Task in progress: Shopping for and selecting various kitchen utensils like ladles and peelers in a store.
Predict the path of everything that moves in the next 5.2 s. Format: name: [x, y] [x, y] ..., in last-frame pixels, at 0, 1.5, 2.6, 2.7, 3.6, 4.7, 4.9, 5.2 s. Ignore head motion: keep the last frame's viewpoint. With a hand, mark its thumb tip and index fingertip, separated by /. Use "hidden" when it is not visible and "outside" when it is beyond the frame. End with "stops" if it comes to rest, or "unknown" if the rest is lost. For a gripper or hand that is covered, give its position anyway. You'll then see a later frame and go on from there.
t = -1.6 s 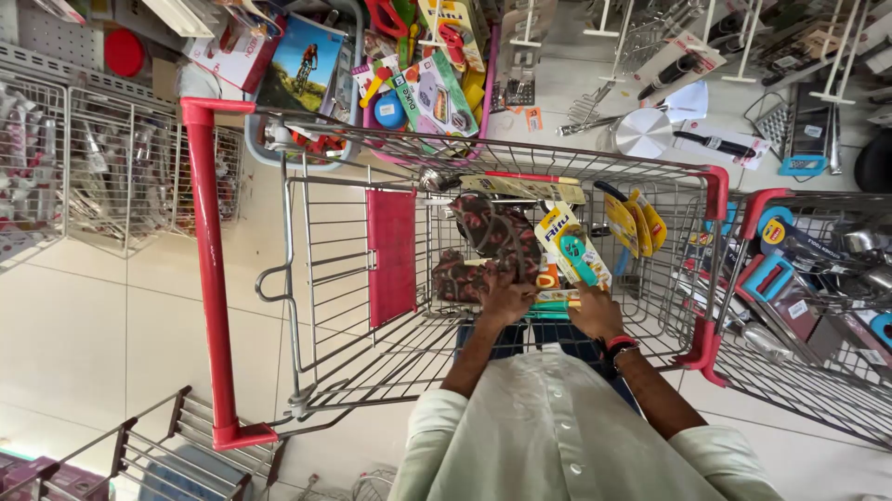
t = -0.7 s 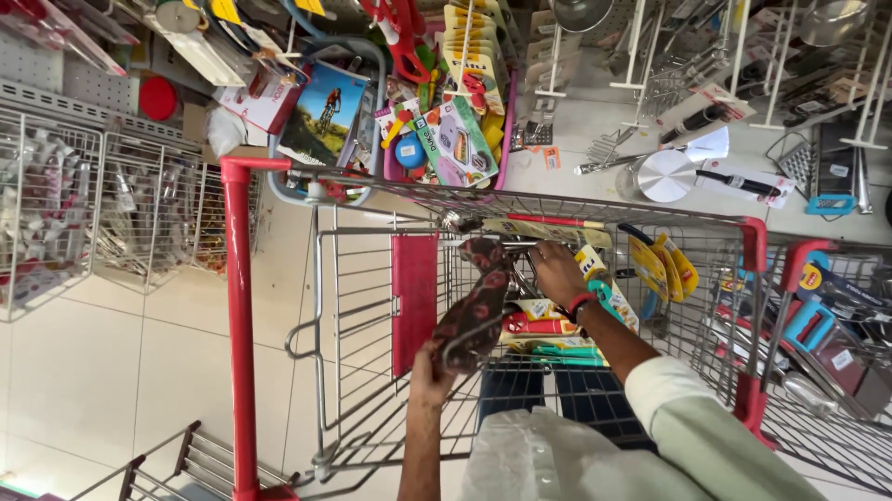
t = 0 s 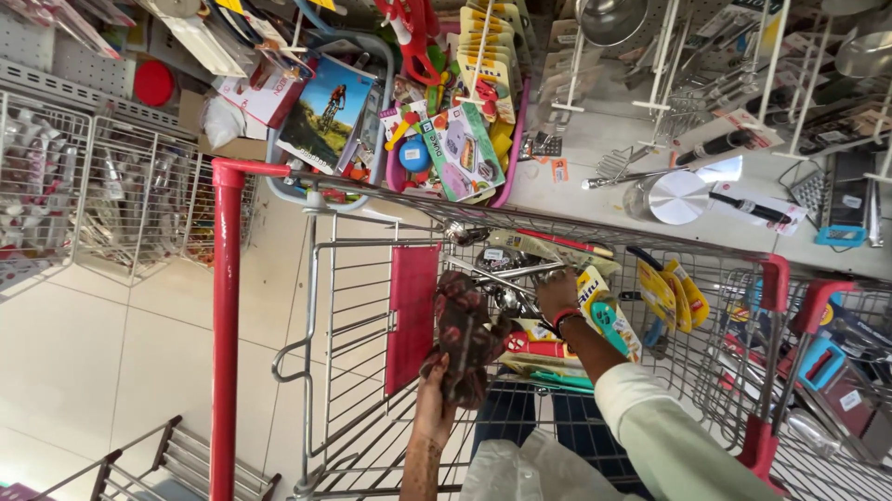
dark cloth with red pattern: [464, 334] [470, 276] [510, 311] [499, 310] [505, 321] [523, 328] [520, 338] [495, 307]
long steel ladle with cup-shaped bowl: [523, 271] [517, 368] [487, 267] [534, 275] [680, 325] [723, 375] [710, 428] [693, 410]
left hand: [443, 357]/[451, 346] [453, 255]/[459, 246] [516, 309]/[521, 305] [543, 327]/[540, 313] [511, 361]/[511, 343] [562, 384]/[551, 357] [582, 394]/[572, 373] [501, 336]/[503, 312]
right hand: [543, 288]/[545, 285] [538, 411]/[527, 368] [559, 359]/[550, 338] [561, 340]/[557, 314] [694, 310]/[682, 314] [632, 363]/[593, 338] [605, 355]/[601, 367] [585, 359]/[592, 368]

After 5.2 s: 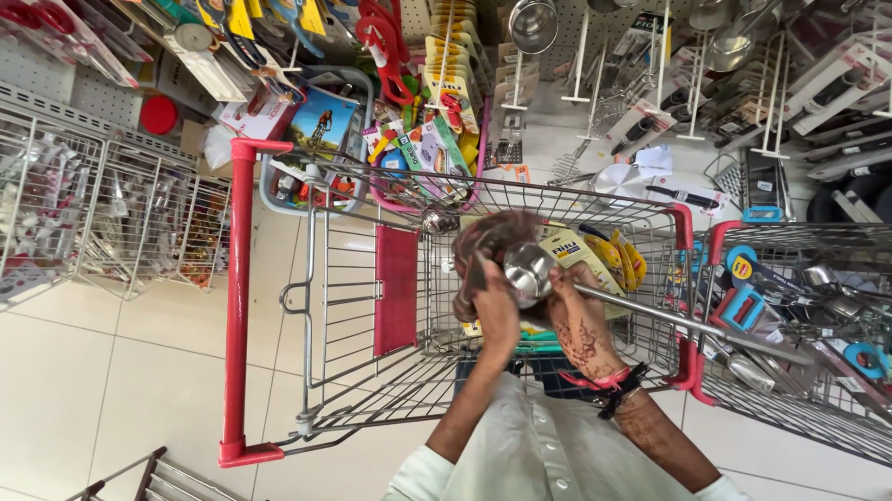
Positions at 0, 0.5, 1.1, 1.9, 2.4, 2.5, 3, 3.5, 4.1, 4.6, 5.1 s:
dark cloth with red pattern: [485, 250] [524, 336] [503, 269] [491, 239] [558, 336] [570, 337] [531, 250] [555, 332] [508, 271] [563, 352] [532, 330]
long steel ladle with cup-shaped bowl: [648, 312] [681, 293] [625, 181] [484, 202] [489, 179] [500, 174] [502, 176] [542, 156] [492, 177] [448, 193] [449, 205]
left hand: [490, 271]/[492, 258] [493, 269]/[512, 279] [542, 335]/[544, 332] [583, 333]/[550, 316] [575, 303]/[585, 287] [552, 277]/[573, 268] [597, 304]/[574, 293] [517, 254]/[563, 279] [555, 315]/[564, 292] [536, 317]/[532, 277] [535, 293]/[541, 301]
right hand: [557, 274]/[564, 283] [557, 274]/[572, 277] [543, 259]/[543, 264] [551, 270]/[541, 258] [561, 273]/[551, 252] [570, 267]/[556, 248] [565, 266]/[553, 248] [593, 248]/[575, 235] [564, 261]/[551, 247] [538, 283]/[526, 258] [532, 289]/[524, 265]

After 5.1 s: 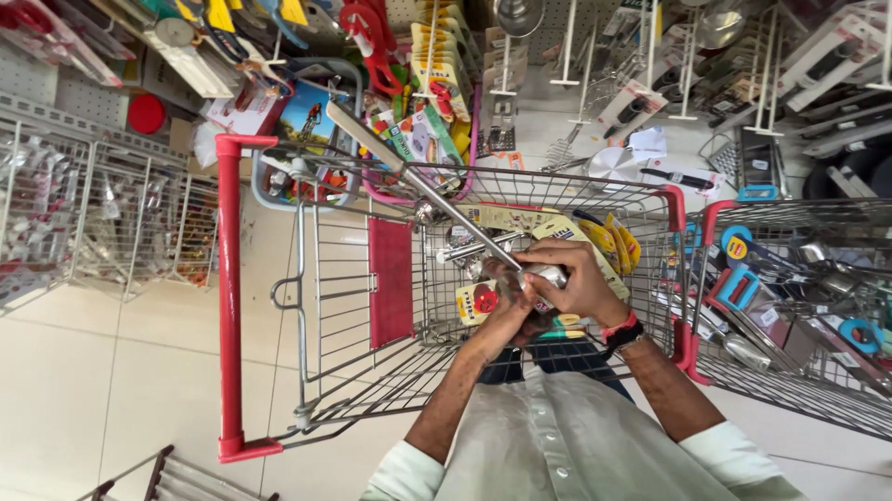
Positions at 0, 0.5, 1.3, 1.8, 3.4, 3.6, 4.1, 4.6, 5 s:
dark cloth with red pattern: [530, 320] [474, 259] [441, 252] [441, 252] [441, 252] [441, 252] [441, 252] [441, 252] [485, 262]
long steel ladle with cup-shaped bowl: [439, 199] [478, 194] [529, 161] outside hidden hidden hidden hidden hidden
left hand: [531, 283]/[537, 291] [500, 259]/[466, 227] [548, 124]/[552, 126] outside unknown
right hand: [527, 279]/[517, 255] [538, 276]/[527, 263] [562, 87]/[555, 70] outside unknown

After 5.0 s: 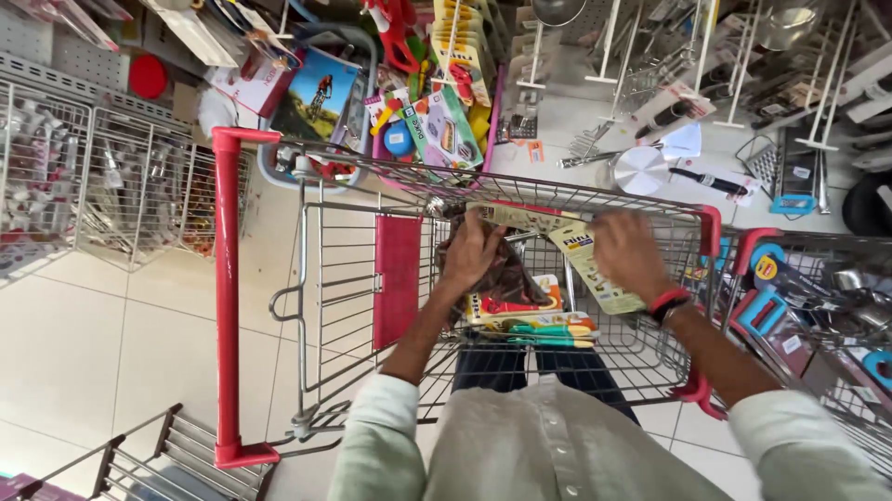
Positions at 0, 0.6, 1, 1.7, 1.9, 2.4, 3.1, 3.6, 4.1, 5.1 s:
dark cloth with red pattern: [502, 274] [491, 251] [491, 255] [438, 283] [432, 281] [451, 275] [464, 291] [527, 277] [552, 285] [551, 272]
steel ladle with round bowl and price sticker: hidden hidden hidden hidden hidden [475, 236] [524, 257] [500, 257] [484, 244] [611, 207]
left hand: [500, 227]/[479, 204] [477, 257]/[442, 247] [480, 259]/[468, 253] [388, 306]/[400, 298] [387, 307]/[399, 294] [408, 294]/[426, 280] [448, 300]/[463, 293] [529, 292]/[508, 268] [501, 274]/[511, 281] [547, 290]/[547, 274]
right hand: [600, 244]/[597, 230] [568, 322]/[575, 309] [539, 281]/[538, 264] [433, 228]/[444, 207] [431, 227]/[440, 218] [508, 273]/[516, 267] [568, 290]/[574, 282] [553, 340]/[556, 314] [544, 341]/[548, 327] [595, 261]/[554, 250]

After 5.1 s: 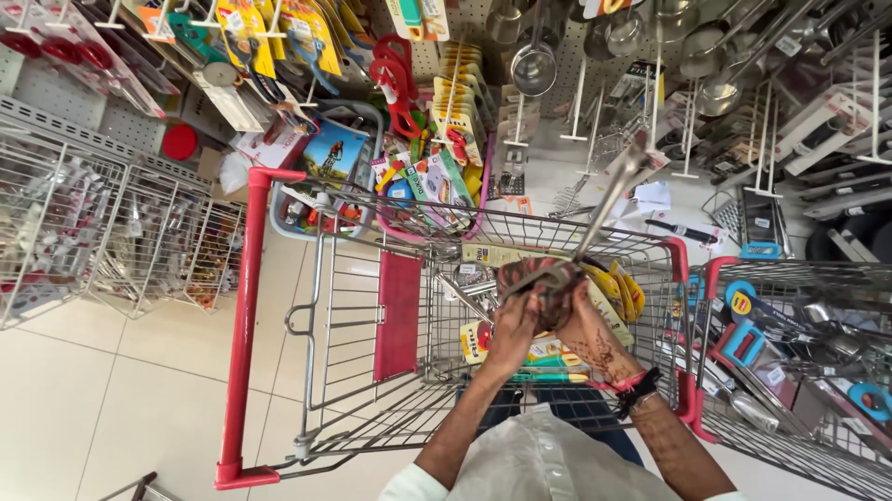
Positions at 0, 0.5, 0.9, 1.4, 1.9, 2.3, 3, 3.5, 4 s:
dark cloth with red pattern: [541, 285] [509, 288] [510, 289] [521, 276] [519, 262] [498, 257] [534, 294] [495, 288] [498, 285]
steel ladle with round bowl and price sticker: [592, 230] [621, 233] [636, 241] [594, 228] [514, 283] [503, 286] [504, 277] [501, 299] [502, 302]
left hand: [539, 305]/[539, 292] [486, 279]/[488, 265] [534, 312]/[536, 296] [531, 296]/[528, 279] [528, 254]/[506, 221] [462, 185]/[457, 183] [511, 263]/[504, 260] [475, 255]/[476, 255] [474, 243]/[479, 247]
right hand: [582, 279]/[545, 273] [551, 309]/[545, 274] [540, 324]/[549, 281] [546, 325]/[538, 290] [525, 361]/[518, 336] [551, 370]/[534, 339] [543, 354]/[533, 323] [553, 364]/[533, 338] [550, 373]/[533, 349]

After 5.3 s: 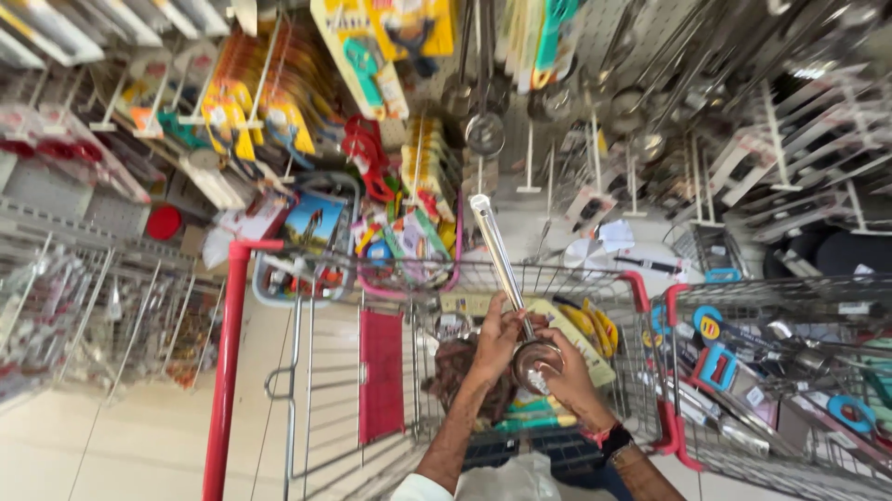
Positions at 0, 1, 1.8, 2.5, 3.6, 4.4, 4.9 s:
dark cloth with red pattern: [463, 376] [463, 376] [463, 376] [463, 376] [463, 376] [496, 399] [466, 392]
steel ladle with round bowl and price sticker: [509, 285] outside outside outside hidden hidden hidden
left hand: [516, 319]/[510, 293] outside outside outside [521, 221]/[516, 175] [536, 439]/[516, 413] [431, 416]/[439, 412]
right hand: [540, 369]/[535, 336] outside outside outside [642, 210]/[634, 204] [560, 438]/[551, 408] [542, 404]/[530, 394]

